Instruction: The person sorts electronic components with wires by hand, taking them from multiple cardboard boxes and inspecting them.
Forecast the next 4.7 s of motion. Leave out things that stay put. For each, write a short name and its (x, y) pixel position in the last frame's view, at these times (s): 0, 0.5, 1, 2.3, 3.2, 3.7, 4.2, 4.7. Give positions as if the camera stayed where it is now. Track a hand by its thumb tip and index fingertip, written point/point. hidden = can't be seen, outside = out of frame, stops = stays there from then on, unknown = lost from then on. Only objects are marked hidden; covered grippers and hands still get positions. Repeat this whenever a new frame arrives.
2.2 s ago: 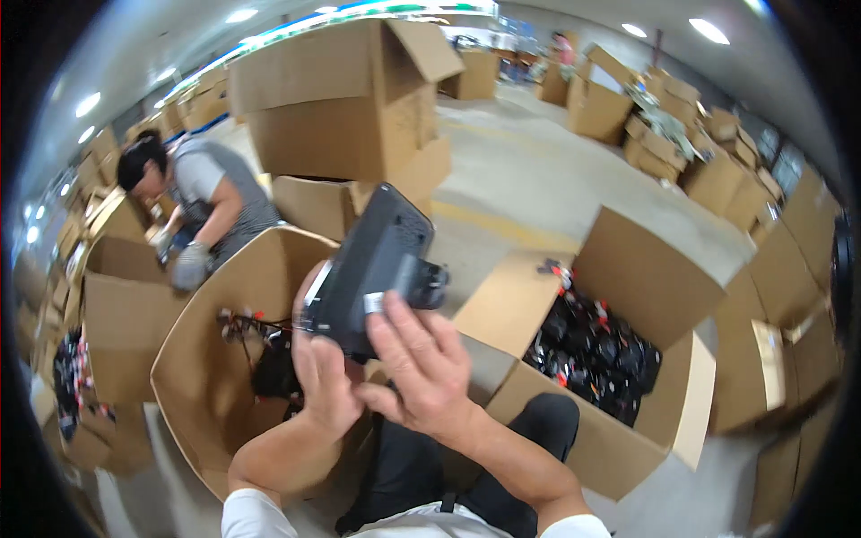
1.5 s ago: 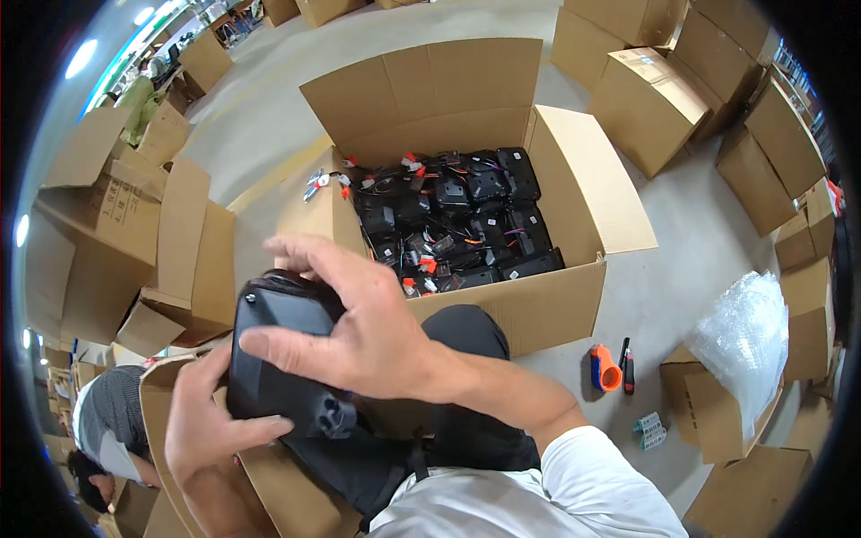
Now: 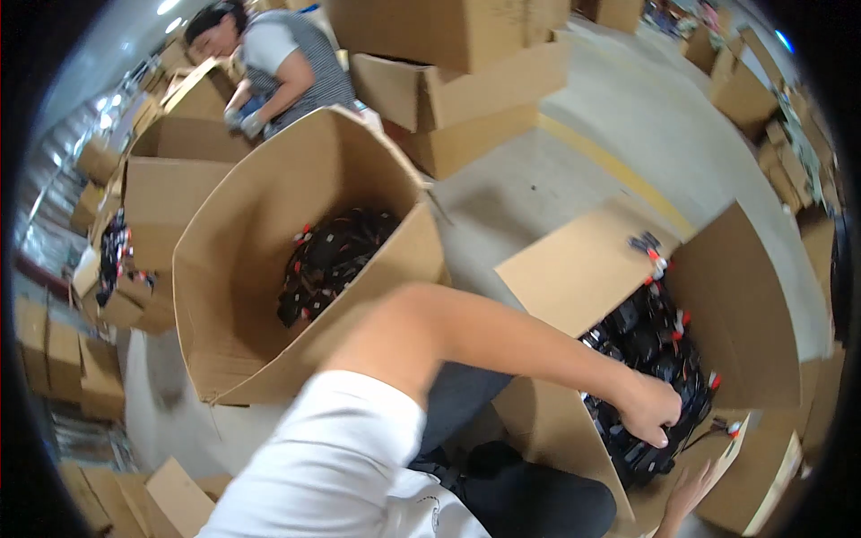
black display unit with wires: hidden (364, 227) (390, 233) (286, 202) (368, 178) (551, 374) (762, 310) (647, 403)
black display unit with wires: hidden hidden hidden (294, 127) (313, 134) (600, 397) hidden hidden
left hand: (654, 445)/(647, 427) (342, 243)/(341, 241) (375, 250)/(378, 241) (216, 180)/(245, 154) (297, 232)/(303, 147) (383, 512)/(356, 167) (792, 396)/(776, 344) (643, 420)/(634, 417)
right hand: (691, 474)/(709, 463) (674, 470)/(688, 470) (656, 482)/(679, 469) (398, 210)/(411, 162) (358, 440)/(503, 325) (694, 454)/(736, 374) (659, 505)/(682, 423) (702, 449)/(713, 436)

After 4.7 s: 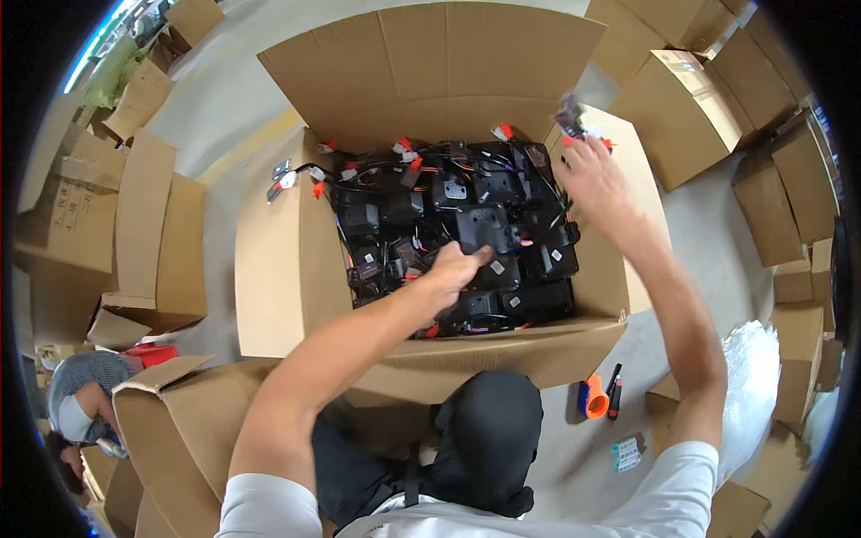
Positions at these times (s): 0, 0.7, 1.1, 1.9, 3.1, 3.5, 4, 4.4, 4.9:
black display unit with wires: (484, 231) (506, 229) hidden hidden hidden hidden (506, 260) stops
black display unit with wires: hidden hidden hidden (192, 419) (127, 432) (131, 464) (114, 467) hidden hidden
black display unit with wires: hidden hidden hidden hidden (156, 447) (143, 465) (153, 502) (84, 314) (449, 234)
left hand: (496, 248)/(492, 253) (470, 262)/(464, 254) (150, 438)/(156, 431) (215, 437)/(182, 424) (159, 467)/(167, 466) (159, 479)/(170, 475) (118, 510)/(107, 455) (97, 403)/(120, 331) (447, 240)/(446, 246)
right hand: (578, 194)/(569, 174) (543, 276)/(524, 242) (539, 249)/(545, 231) (241, 382)/(236, 354) (145, 457)/(131, 420) (178, 514)/(143, 458) (161, 529)/(127, 452) (295, 502)/(259, 386) (521, 211)/(515, 183)

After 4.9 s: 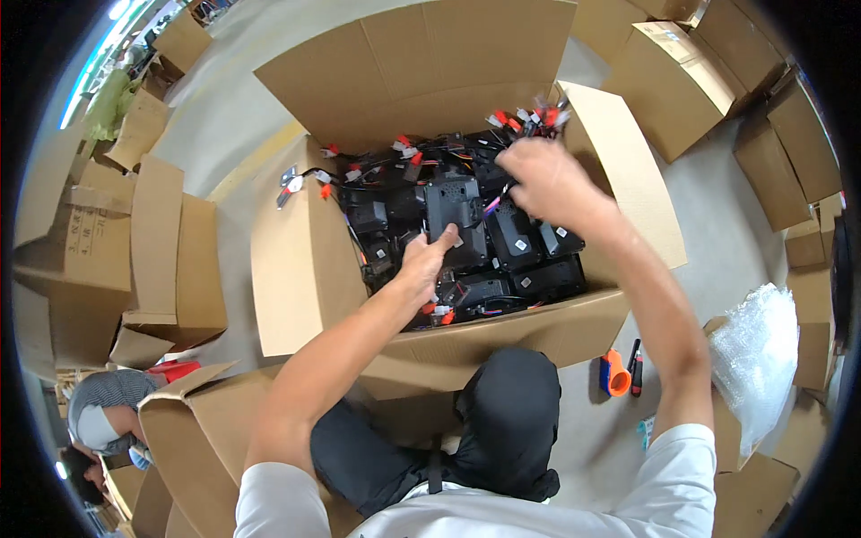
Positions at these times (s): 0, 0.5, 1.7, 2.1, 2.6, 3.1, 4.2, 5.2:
black display unit with wires: hidden hidden (303, 405) (272, 445) (202, 453) (193, 420) (199, 428) (177, 467)
black display unit with wires: hidden hidden hidden hidden hidden (315, 445) (251, 443) (209, 492)
left hand: (453, 228)/(454, 234) (477, 259)/(467, 258) (302, 407)/(298, 408) (257, 445)/(262, 440) (250, 445)/(250, 436) (310, 445)/(307, 441) (260, 460)/(257, 459) (170, 478)/(177, 462)
right hand: (520, 191)/(511, 165) (487, 267)/(472, 228) (521, 247)/(531, 245) (337, 307)/(330, 294) (201, 449)/(182, 430) (176, 426)/(178, 389) (190, 428)/(192, 402) (212, 508)/(183, 434)

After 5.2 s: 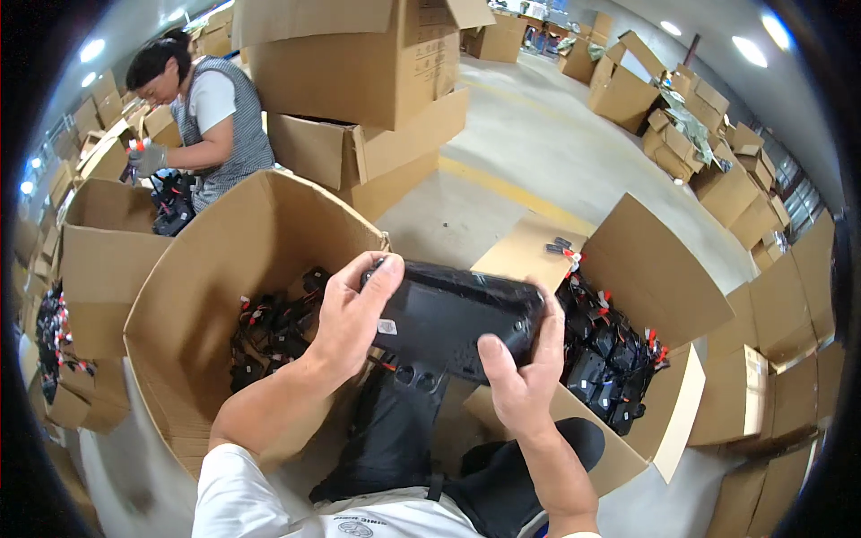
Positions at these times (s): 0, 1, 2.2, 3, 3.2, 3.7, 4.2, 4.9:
black display unit with wires: (457, 278) (595, 343) (560, 354) hidden hidden hidden hidden hidden
black display unit with wires: (448, 323) (605, 374) (574, 387) (537, 296) (538, 265) (570, 331) (559, 359) hidden
left hand: (398, 264)/(406, 266) (567, 421)/(573, 353) (546, 431)/(546, 377) (533, 345)/(527, 307) (537, 300)/(533, 281) (574, 330)/(560, 332) (558, 361)/(539, 354) (557, 359)/(550, 348)
right hand: (485, 339)/(531, 284) (683, 344)/(663, 312) (650, 323)/(623, 316) (528, 424)/(519, 397) (614, 392)/(613, 364) (641, 380)/(643, 371) (618, 369)/(621, 364) (608, 388)/(618, 374)

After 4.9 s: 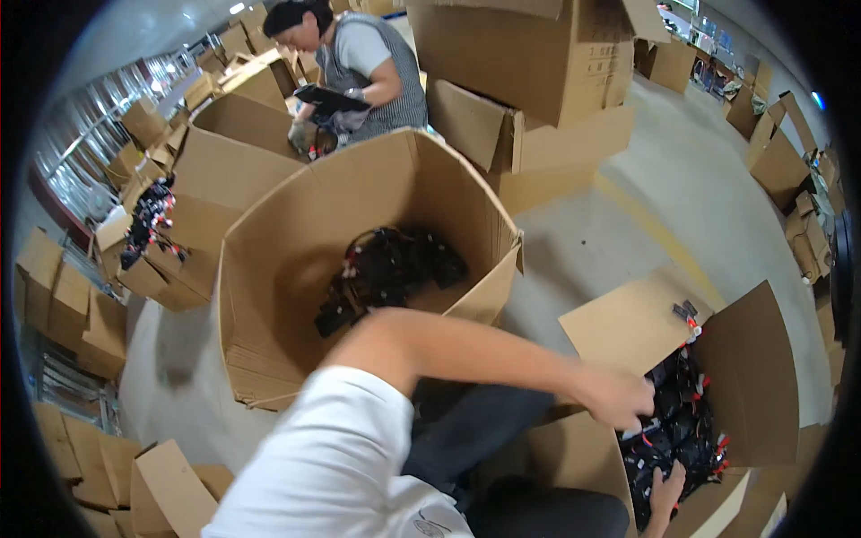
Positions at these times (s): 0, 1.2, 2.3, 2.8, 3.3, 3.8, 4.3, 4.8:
black display unit with wires: hidden (370, 258) (508, 255) (543, 240) (598, 322) (641, 278) hidden hidden
black display unit with wires: hidden hidden (357, 299) (498, 248) (547, 282) (607, 328) (760, 421) (670, 368)
left hand: (629, 424)/(629, 409) (363, 262)/(362, 257) (340, 291)/(339, 299) (445, 262)/(464, 272) (546, 350)/(568, 361) (600, 327)/(581, 199) (724, 430)/(737, 346) (671, 370)/(664, 350)
right hand: (660, 469)/(676, 458) (659, 442)/(651, 453) (530, 271)/(544, 258) (490, 299)/(555, 265) (553, 429)/(674, 364) (613, 432)/(647, 397) unknown

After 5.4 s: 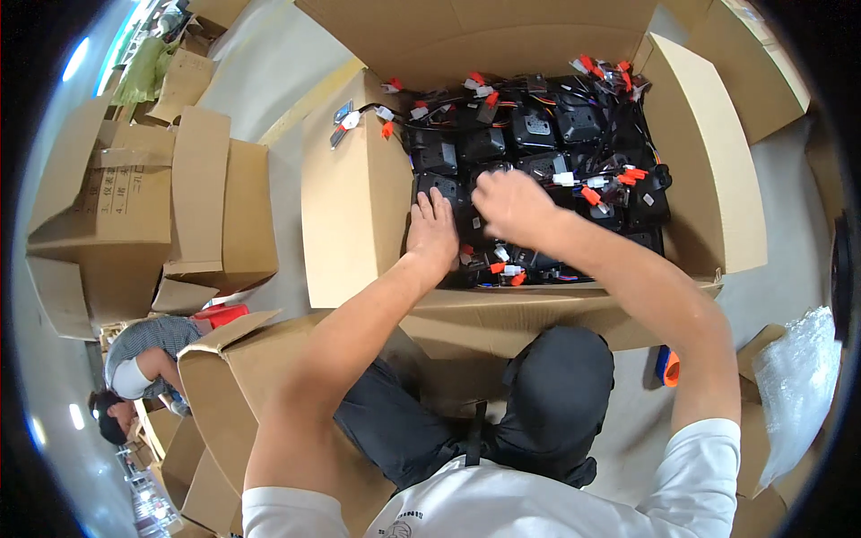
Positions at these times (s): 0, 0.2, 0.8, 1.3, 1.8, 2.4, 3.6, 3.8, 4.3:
black display unit with wires: hidden hidden hidden hidden hidden (328, 388) (274, 311) (238, 345) (162, 460)
black display unit with wires: hidden hidden hidden hidden hidden hidden (374, 313) (361, 348) (226, 449)
left hand: (444, 228)/(442, 195) (441, 227)/(443, 196) (441, 242)/(438, 218) (211, 386)/(212, 376) (298, 379)/(300, 395) (309, 382)/(305, 381) (381, 329)/(374, 326) (357, 353)/(353, 348) (197, 452)/(193, 424)
right hand: (491, 217)/(489, 203) (482, 226)/(477, 211) (514, 171)/(506, 166) (572, 228)/(575, 226) (546, 216)/(564, 228) (550, 215)/(561, 220) (276, 345)/(279, 286) (239, 361)/(254, 334) (196, 464)/(152, 467)

